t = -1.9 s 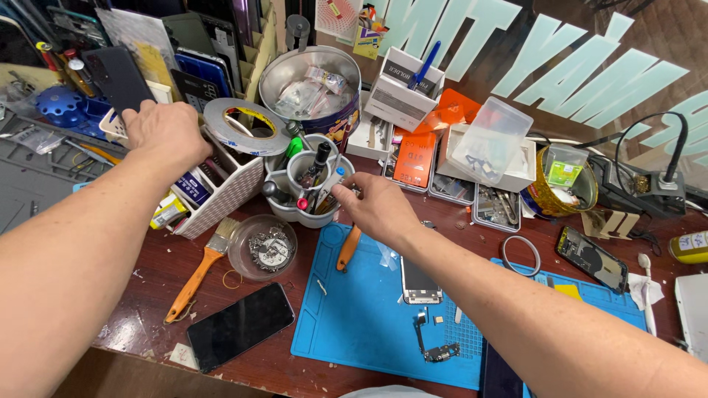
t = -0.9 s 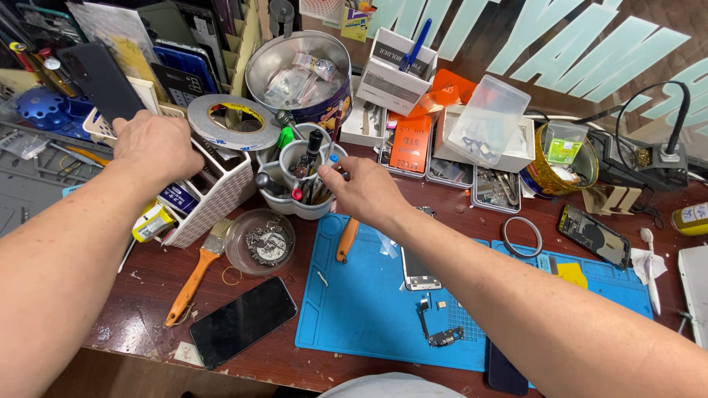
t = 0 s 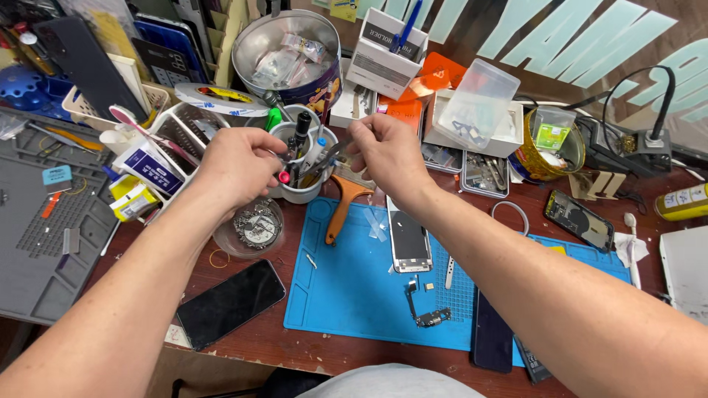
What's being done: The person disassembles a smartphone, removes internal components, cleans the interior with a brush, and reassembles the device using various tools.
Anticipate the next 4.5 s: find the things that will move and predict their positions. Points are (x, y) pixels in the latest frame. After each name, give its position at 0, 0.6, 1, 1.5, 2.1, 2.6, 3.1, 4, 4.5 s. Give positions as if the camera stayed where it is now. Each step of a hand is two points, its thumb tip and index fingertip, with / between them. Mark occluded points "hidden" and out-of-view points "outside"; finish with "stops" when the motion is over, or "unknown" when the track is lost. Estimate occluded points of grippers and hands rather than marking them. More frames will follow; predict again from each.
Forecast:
slim metal pry tool: (330, 157) (351, 140) (346, 135) (329, 172) hidden hidden hidden hidden hidden
left hand: (279, 166)/(287, 153) (284, 167)/(298, 142) (262, 137)/(265, 135) (304, 178)/(305, 175) (437, 255)/(433, 254) (495, 239)/(481, 239) outside outside outside
right hand: (355, 125)/(352, 138) (404, 122)/(396, 130) (401, 104)/(388, 123) (346, 167)/(344, 149) (518, 234)/(510, 235) (649, 292)/(630, 284) outside outside outside

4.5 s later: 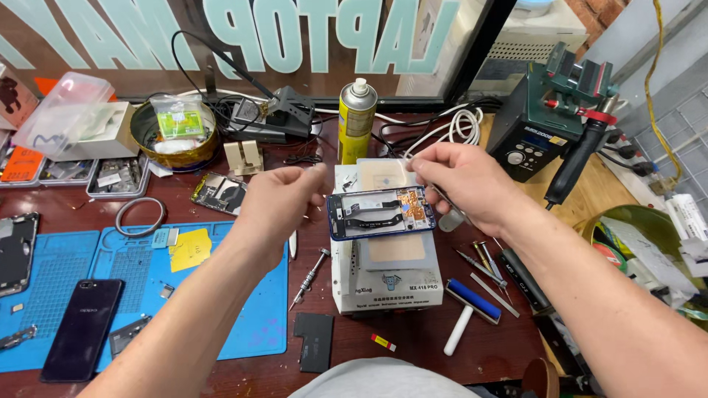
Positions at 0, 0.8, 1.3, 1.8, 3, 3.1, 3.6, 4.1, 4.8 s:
blue phone frame with exposed flex cables: (381, 212) (393, 208) stops
small razor blade: (408, 163) (421, 178) stops
left hand: (328, 171)/(327, 195) (396, 234)/(370, 188) (395, 232)/(376, 184) (394, 235)/(376, 187) (396, 234)/(378, 188) (396, 234)/(378, 188) (397, 235)/(380, 188) (397, 235)/(380, 188) (394, 239)/(402, 171)
right hand: (414, 166)/(408, 171) (429, 178)/(418, 178) (429, 179)/(418, 178) (435, 182)/(419, 182) stops

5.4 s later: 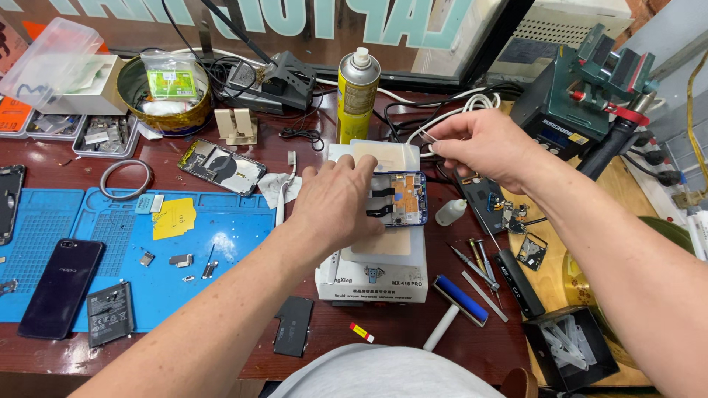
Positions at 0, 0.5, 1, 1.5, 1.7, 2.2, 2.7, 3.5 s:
small razor blade: (426, 136) (379, 135) (359, 144) stops
left hand: (376, 235)/(367, 177) (377, 234)/(363, 182) (385, 222)/(358, 181) (369, 232)/(355, 187) (368, 233)/(354, 187) (368, 232)/(355, 185) (368, 233)/(356, 185) (369, 233)/(360, 177)
right hand: (434, 148)/(423, 142) (396, 147)/(389, 136) (371, 157)/(366, 139) (378, 154)/(367, 144) (375, 155)/(366, 144) (376, 156)/(368, 144) (375, 155)/(369, 145) (377, 152)/(368, 135)

